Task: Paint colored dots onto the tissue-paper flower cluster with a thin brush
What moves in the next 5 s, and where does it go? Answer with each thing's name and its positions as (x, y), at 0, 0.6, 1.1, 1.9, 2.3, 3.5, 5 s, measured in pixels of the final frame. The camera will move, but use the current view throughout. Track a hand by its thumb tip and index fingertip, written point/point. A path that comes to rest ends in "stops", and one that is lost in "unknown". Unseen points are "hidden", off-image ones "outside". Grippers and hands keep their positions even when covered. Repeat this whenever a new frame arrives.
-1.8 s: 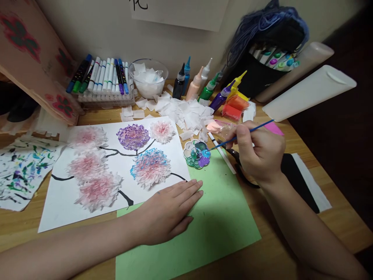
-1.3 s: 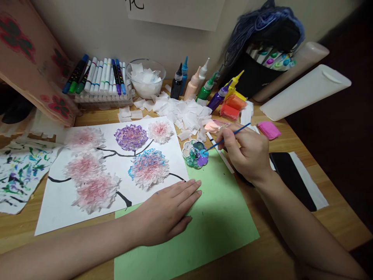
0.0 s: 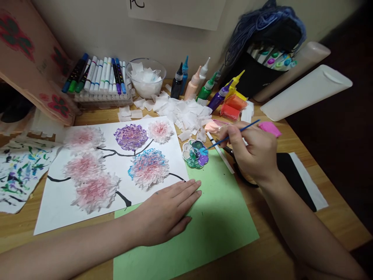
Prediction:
thin blue paintbrush: (232, 135) (214, 148) (206, 150) (206, 148) (204, 146) (238, 136) (243, 157)
left hand: (188, 218)/(203, 196) (192, 221)/(201, 195) (193, 220)/(200, 195) (193, 219)/(200, 195) (192, 219)/(200, 195) (190, 219)/(201, 195) (198, 139)/(195, 132)
right hand: (231, 129)/(223, 145) (218, 142)/(203, 150) (208, 144)/(196, 154) (209, 143)/(195, 151) (208, 139)/(196, 146) (231, 130)/(224, 144) (247, 152)/(231, 160)

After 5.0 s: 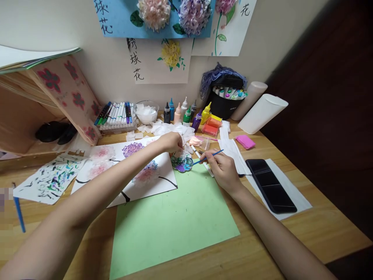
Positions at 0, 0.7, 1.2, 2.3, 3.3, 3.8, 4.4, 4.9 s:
thin blue paintbrush: (206, 158) (210, 159) (219, 155) (189, 168) (190, 169) (190, 169) (189, 168) (218, 154)
left hand: (184, 151)/(183, 147) (184, 152)/(183, 148) (182, 153)/(178, 157) (172, 199)/(178, 190) stops
right hand: (206, 153)/(200, 162) (208, 156)/(203, 163) (221, 152)/(209, 155) (191, 171)/(184, 169) (193, 172)/(185, 169) (194, 171)/(185, 169) (193, 169)/(184, 168) (223, 148)/(217, 155)

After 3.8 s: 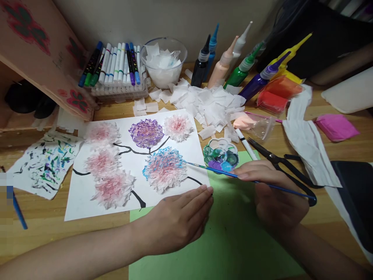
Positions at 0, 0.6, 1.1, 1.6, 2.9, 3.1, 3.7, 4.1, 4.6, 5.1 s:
thin blue paintbrush: (247, 180) (244, 177) (314, 159) (303, 158) (250, 178) (247, 176) (246, 176) (251, 175) (288, 177) (319, 172)
left hand: (208, 217)/(213, 202) (207, 218)/(213, 201) (205, 217)/(215, 201) (204, 217)/(215, 201) (204, 217)/(214, 201) (204, 218)/(213, 201) (203, 218)/(215, 202) (204, 217)/(213, 201) (204, 218)/(213, 201) (200, 217)/(213, 201)
right hand: (253, 183)/(240, 180) (251, 178)/(236, 177) (340, 149)/(309, 159) (322, 149)/(291, 155) (262, 178)/(241, 175) (259, 177)/(237, 174) (257, 176)/(236, 173) (262, 176)/(241, 173) (302, 174)/(274, 172) (327, 167)/(290, 170)

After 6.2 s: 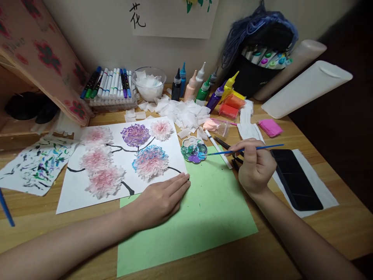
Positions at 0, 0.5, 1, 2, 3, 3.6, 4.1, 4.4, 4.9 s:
thin blue paintbrush: (244, 150) (244, 150) (238, 151) (249, 150) (205, 163) (206, 161) (203, 162) (204, 160) (237, 156)
right hand: (247, 145)/(230, 151) (247, 145)/(230, 151) (242, 146)/(226, 152) (258, 146)/(239, 148) (211, 164)/(200, 163) (213, 161)/(201, 161) (210, 162)/(199, 161) (211, 160)/(199, 158) (241, 153)/(228, 157)

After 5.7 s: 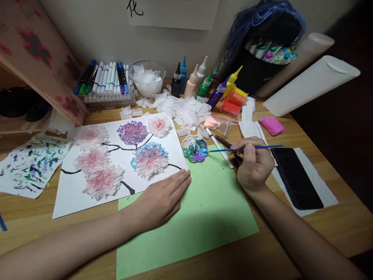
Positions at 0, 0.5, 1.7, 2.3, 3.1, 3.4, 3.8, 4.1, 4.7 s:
thin blue paintbrush: (244, 149) (245, 149) (208, 161) (207, 162) (209, 161) (208, 161) (206, 161) (209, 160) (251, 152)
right hand: (251, 144)/(234, 150) (250, 145)/(232, 149) (212, 162)/(202, 160) (209, 163)/(199, 161) (212, 162)/(202, 161) (211, 163)/(200, 161) (209, 162)/(198, 161) (214, 161)/(203, 160) (251, 148)/(236, 151)

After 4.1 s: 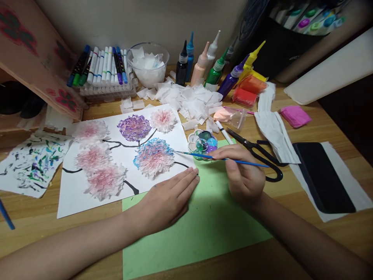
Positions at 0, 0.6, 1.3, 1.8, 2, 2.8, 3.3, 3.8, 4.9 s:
thin blue paintbrush: (221, 159) (276, 150) (269, 146) (268, 148) (262, 146) (271, 132) (225, 151) (221, 155) (275, 147)
right hand: (228, 160)/(215, 159) (277, 146)/(256, 149) (269, 143)/(251, 147) (266, 144)/(250, 148) (260, 144)/(246, 149) (286, 124)/(269, 132) (236, 152)/(224, 150) (227, 157)/(216, 155) (279, 143)/(261, 148)

